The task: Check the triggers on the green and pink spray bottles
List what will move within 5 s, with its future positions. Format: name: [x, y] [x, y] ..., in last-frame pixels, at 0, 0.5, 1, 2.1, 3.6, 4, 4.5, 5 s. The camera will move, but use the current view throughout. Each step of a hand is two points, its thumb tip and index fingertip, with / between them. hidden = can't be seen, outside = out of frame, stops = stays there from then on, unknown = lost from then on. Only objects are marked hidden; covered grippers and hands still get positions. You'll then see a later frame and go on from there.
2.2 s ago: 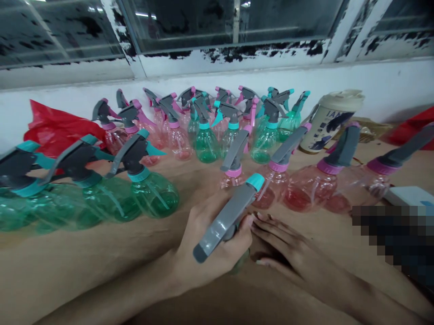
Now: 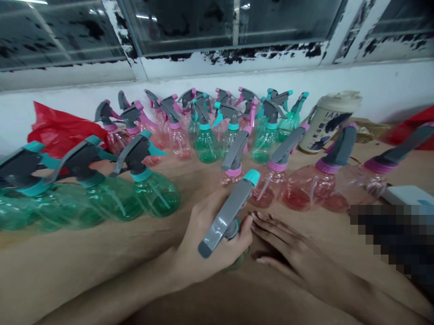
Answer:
green spray bottle: [233, 230] [232, 230] [230, 231] [234, 229] [231, 238] [227, 233] [179, 221] [188, 189]
pink spray bottle: [233, 172] [233, 172] [233, 172] [233, 172] [233, 172] [233, 172] [233, 172] [230, 187]
left hand: [247, 216]/[252, 199] [249, 221]/[251, 211] [251, 222]/[250, 214] [256, 227]/[256, 198] [249, 233]/[245, 185] [234, 236]/[228, 216] [190, 221]/[185, 210] [196, 185]/[189, 182]
right hand: [264, 260]/[252, 228] [264, 260]/[251, 227] [264, 260]/[251, 227] [264, 261]/[252, 228] [263, 263]/[250, 227] [266, 227]/[257, 214] [233, 198]/[245, 170] [222, 193]/[238, 169]

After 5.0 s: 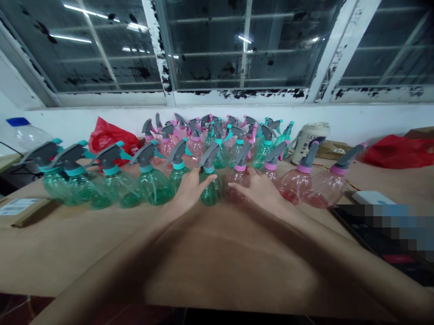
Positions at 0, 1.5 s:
right hand: [232, 182]/[244, 169] [258, 240]/[252, 214]

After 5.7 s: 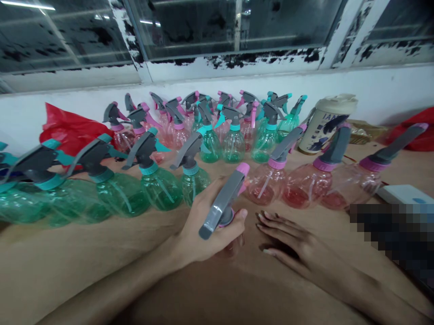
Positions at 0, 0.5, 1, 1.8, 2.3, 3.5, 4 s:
pink spray bottle: hidden hidden [228, 219] [228, 218] [228, 218] [232, 226] [235, 229]
right hand: [270, 250]/[259, 226] [272, 251]/[259, 226] [272, 250]/[259, 225] [271, 251]/[259, 224] [272, 252]/[259, 224] [268, 260]/[258, 223] [224, 267]/[234, 217]

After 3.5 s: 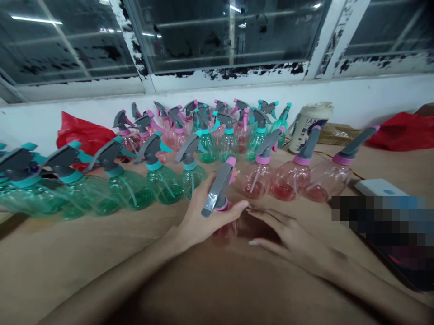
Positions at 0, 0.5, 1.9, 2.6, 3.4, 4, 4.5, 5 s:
pink spray bottle: [222, 207] [226, 207] [226, 165] stops
pink spray bottle: [260, 169] [260, 169] [260, 169] [262, 178] [223, 231] [224, 216] [225, 210] hidden
left hand: [244, 202]/[238, 172] [244, 208]/[234, 173] [215, 231]/[220, 220] [234, 227]/[239, 222] [237, 214]/[238, 197] [233, 207]/[237, 188] [235, 203]/[239, 193] unknown
right hand: [256, 242]/[248, 212] [216, 242]/[225, 204] [257, 182]/[268, 175] [258, 186]/[271, 166] [239, 263]/[237, 224] [261, 227]/[255, 211] stops

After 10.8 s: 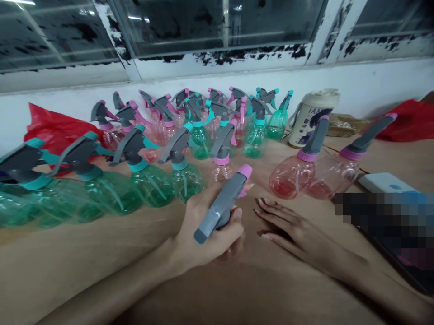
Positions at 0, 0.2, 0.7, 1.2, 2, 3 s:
pink spray bottle: [225, 218] [226, 219] [226, 220] [239, 220] [272, 190] [259, 164]
left hand: [234, 211]/[240, 208] [236, 211]/[241, 211] [238, 211]/[242, 203] [266, 213]/[258, 184] [236, 254]/[240, 227] [245, 252]/[248, 229]
right hand: [268, 236]/[256, 211] [268, 236]/[256, 211] [267, 236]/[256, 211] [255, 262]/[253, 208] [264, 214]/[277, 183] [313, 174]/[324, 158]

